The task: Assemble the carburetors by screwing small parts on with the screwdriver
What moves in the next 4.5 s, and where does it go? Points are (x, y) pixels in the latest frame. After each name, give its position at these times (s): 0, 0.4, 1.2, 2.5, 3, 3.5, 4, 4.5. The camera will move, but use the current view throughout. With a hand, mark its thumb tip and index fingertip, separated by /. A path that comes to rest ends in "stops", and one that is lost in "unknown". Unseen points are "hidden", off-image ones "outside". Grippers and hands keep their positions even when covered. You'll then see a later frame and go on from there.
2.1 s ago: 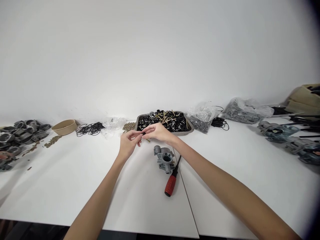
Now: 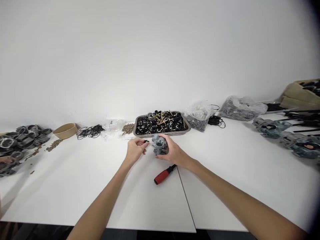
brass shaft with black lever: (147, 142) (152, 144) (151, 145) (151, 147) stops
left hand: (150, 142)/(148, 144) (153, 146)/(154, 145) (151, 144)/(149, 142) (151, 148)/(150, 146) stops

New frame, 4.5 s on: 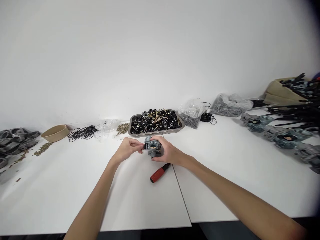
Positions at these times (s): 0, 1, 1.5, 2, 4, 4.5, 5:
grey metal carburetor body: (154, 147) (155, 146) (154, 148) (151, 156) stops
red-handled screwdriver: (160, 173) (162, 168) (102, 124) (100, 133) (104, 140) (103, 139) (96, 138)
brass shaft with black lever: (146, 147) (148, 148) (147, 149) (144, 159) stops
left hand: (145, 146)/(145, 146) (157, 171)/(153, 172) (100, 126)/(99, 133) (90, 130)/(92, 135) (98, 137)/(96, 140) (97, 136)/(95, 140) (89, 136)/(88, 139)
right hand: (153, 159)/(150, 140) (160, 134)/(157, 135) (154, 162)/(151, 138) (154, 173)/(146, 146) unknown

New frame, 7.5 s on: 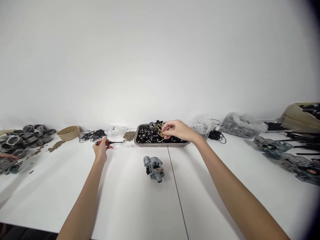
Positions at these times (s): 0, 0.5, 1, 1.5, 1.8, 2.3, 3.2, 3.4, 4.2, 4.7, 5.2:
grey metal carburetor body: (154, 168) (154, 168) (154, 168) (154, 169) (154, 168) (159, 181) (159, 182) (159, 182) (159, 182) (159, 182) (155, 184)
red-handled screwdriver: (108, 142) (109, 143) (108, 143) (109, 143) (107, 141) (119, 142) (135, 151) (136, 151) (146, 136) (139, 137) (130, 135)
brass shaft with black lever: (147, 170) (147, 170) (147, 170) (147, 171) (147, 171) (152, 186) (152, 186) (152, 186) (152, 186) (152, 186) (145, 186)
round brass valve plate: (162, 133) (156, 162) (155, 167) (156, 166) (156, 167) (163, 183) (163, 183) (163, 183) (163, 183) (163, 183) (157, 186)
left hand: (109, 136)/(107, 141) (109, 137)/(108, 141) (109, 137)/(107, 141) (109, 137)/(108, 141) (107, 135)/(106, 139) (115, 134)/(114, 141) (132, 140)/(130, 147) (134, 140)/(132, 148) (154, 123)/(147, 133) (148, 123)/(140, 134) (139, 119)/(132, 134)
right hand: (163, 133)/(163, 133) (156, 160)/(154, 160) (154, 166)/(151, 162) (154, 164)/(149, 158) (158, 187)/(147, 157) (166, 201)/(151, 165) (155, 164)/(156, 165) (156, 165)/(156, 166) (156, 164)/(156, 161) (158, 174)/(152, 162) (157, 203)/(146, 168)

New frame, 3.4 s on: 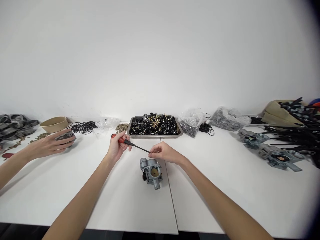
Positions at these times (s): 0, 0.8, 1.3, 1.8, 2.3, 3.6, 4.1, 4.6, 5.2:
red-handled screwdriver: (128, 143) (139, 127) (131, 128) (121, 125) (118, 122) (133, 139) (142, 144) stops
brass shaft with black lever: (145, 175) (145, 175) (145, 175) (138, 175) stops
round brass valve plate: (155, 172) (155, 172) (155, 172) (149, 175) stops
left hand: (126, 132)/(124, 139) (148, 113)/(140, 124) (141, 112)/(132, 124) (132, 108)/(123, 123) (126, 104)/(117, 121) (151, 129)/(136, 139) (159, 138)/(145, 147) (162, 139)/(147, 148) (161, 139)/(148, 148)
right hand: (148, 156)/(149, 157) (148, 155)/(149, 152) (150, 164)/(144, 152) (149, 191)/(138, 159) (144, 183)/(147, 174) (141, 186)/(135, 174) (140, 185)/(134, 174) stops

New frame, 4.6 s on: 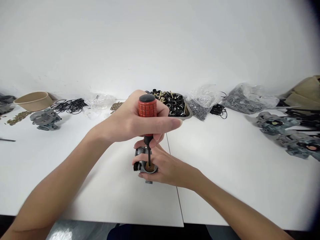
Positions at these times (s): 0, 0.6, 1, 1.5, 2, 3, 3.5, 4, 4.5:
red-handled screwdriver: (148, 132) (149, 133) (152, 131) (157, 139) (157, 132) (167, 145) (161, 141) (162, 144) (160, 141)
left hand: (182, 123)/(155, 139) (180, 124)/(155, 139) (181, 120)/(158, 134) (191, 134)/(170, 134) (168, 112)/(177, 106) (170, 123)/(199, 105) (168, 121)/(197, 105) (167, 127)/(196, 120) (169, 115)/(190, 101)

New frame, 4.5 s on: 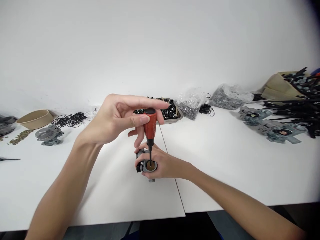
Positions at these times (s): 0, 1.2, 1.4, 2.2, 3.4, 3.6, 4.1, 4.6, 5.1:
red-handled screwdriver: (150, 137) (145, 139) (143, 139) (146, 140) (155, 136) (156, 136) (151, 134) (151, 140) (113, 113)
left hand: (154, 119)/(167, 108) (145, 122)/(162, 103) (144, 123)/(160, 117) (153, 135)/(155, 125) (152, 123)/(168, 110) (156, 124)/(164, 116) (147, 121)/(161, 109) (150, 129)/(163, 104) (100, 100)/(102, 96)

